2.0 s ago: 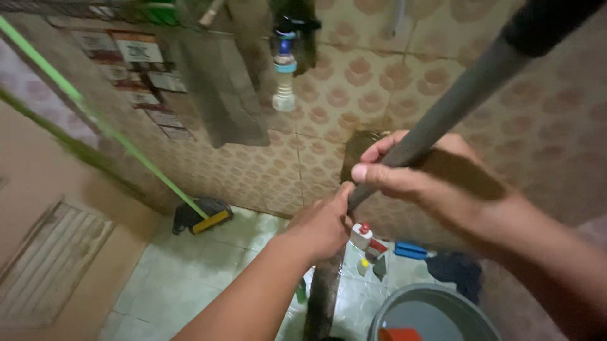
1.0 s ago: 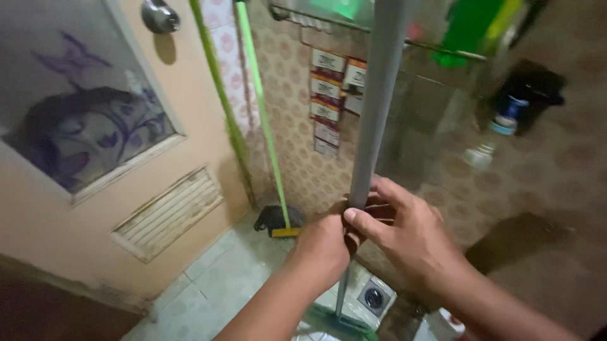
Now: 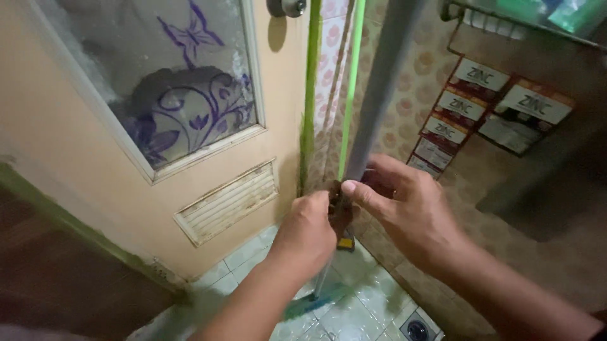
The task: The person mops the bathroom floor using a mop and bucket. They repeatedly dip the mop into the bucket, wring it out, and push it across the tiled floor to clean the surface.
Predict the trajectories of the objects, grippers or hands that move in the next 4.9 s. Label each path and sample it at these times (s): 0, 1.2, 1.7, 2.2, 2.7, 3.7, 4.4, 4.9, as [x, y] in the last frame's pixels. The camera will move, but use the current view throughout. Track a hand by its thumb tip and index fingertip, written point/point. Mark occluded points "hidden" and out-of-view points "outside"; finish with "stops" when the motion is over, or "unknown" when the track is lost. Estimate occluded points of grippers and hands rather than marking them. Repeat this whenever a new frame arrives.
gray-handled floor scrub brush: [351, 180] [323, 128] [318, 100] [300, 66] [304, 64] [306, 33] [305, 31] [303, 44]
green-handled string mop: [349, 109] [349, 109] [349, 109] [349, 109] [349, 109] [349, 109] [381, 107] [382, 129]
left hand: [323, 215]/[328, 209] [321, 159]/[309, 158] [319, 133]/[305, 136] [308, 112]/[298, 114] [313, 108]/[303, 113] [316, 84]/[308, 95] [317, 85]/[309, 95] [313, 90]/[305, 97]
right hand: [349, 187]/[347, 167] [338, 148]/[332, 132] [348, 124]/[344, 125] [346, 84]/[345, 88] [349, 71]/[350, 76] [355, 60]/[349, 55] [358, 61]/[360, 50] [366, 70]/[361, 70]

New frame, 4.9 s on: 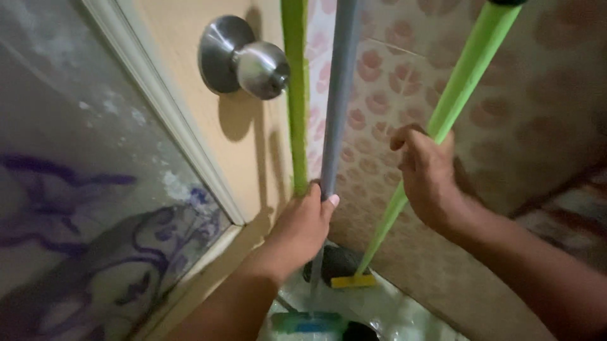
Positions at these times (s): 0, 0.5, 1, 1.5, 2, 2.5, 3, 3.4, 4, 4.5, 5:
gray-handled floor scrub brush: [328, 180] [344, 177] [339, 168] [339, 160] [341, 151] [327, 146] [325, 138] [328, 158] [333, 182] stops
green-handled string mop: [413, 180] [447, 192] [472, 214] [484, 207] [463, 218] [456, 216] [452, 223] [465, 221] [496, 252] [515, 296] outside
left hand: [335, 198]/[321, 204] [345, 201]/[343, 190] [352, 182]/[339, 179] [358, 174]/[341, 176] [356, 164]/[345, 166] [341, 154]/[329, 156] [340, 142]/[331, 144] [340, 170]/[321, 162] [463, 290]/[463, 251] outside/[544, 338] outside
right hand: [407, 145]/[399, 147] [452, 165]/[445, 148] [511, 157]/[491, 156] [512, 149]/[501, 141] [468, 202]/[447, 184] [460, 197]/[441, 182] [468, 215]/[452, 197] [471, 215]/[456, 200] [523, 237]/[504, 225] [582, 276]/[581, 276] outside

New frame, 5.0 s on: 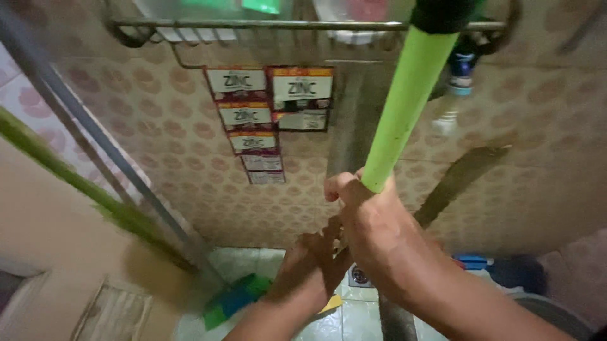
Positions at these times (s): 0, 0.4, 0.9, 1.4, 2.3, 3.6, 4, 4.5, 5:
green-handled string mop: [360, 218] [514, 233] outside [558, 221] [438, 183] [433, 187] [443, 218] [475, 241] [483, 220]
left hand: [357, 247]/[347, 224] [435, 246]/[416, 237] [486, 231]/[471, 224] [467, 225]/[459, 219] [425, 175]/[410, 181] [421, 177]/[395, 180] [423, 225]/[399, 216] [458, 255]/[443, 253] [586, 313]/[567, 310]
right hand: [345, 204]/[336, 192] [480, 188]/[479, 173] [575, 157]/[566, 138] [505, 195]/[493, 186] [507, 204]/[479, 179] [513, 208]/[491, 181] [557, 240]/[526, 210] [585, 287]/[561, 258] outside

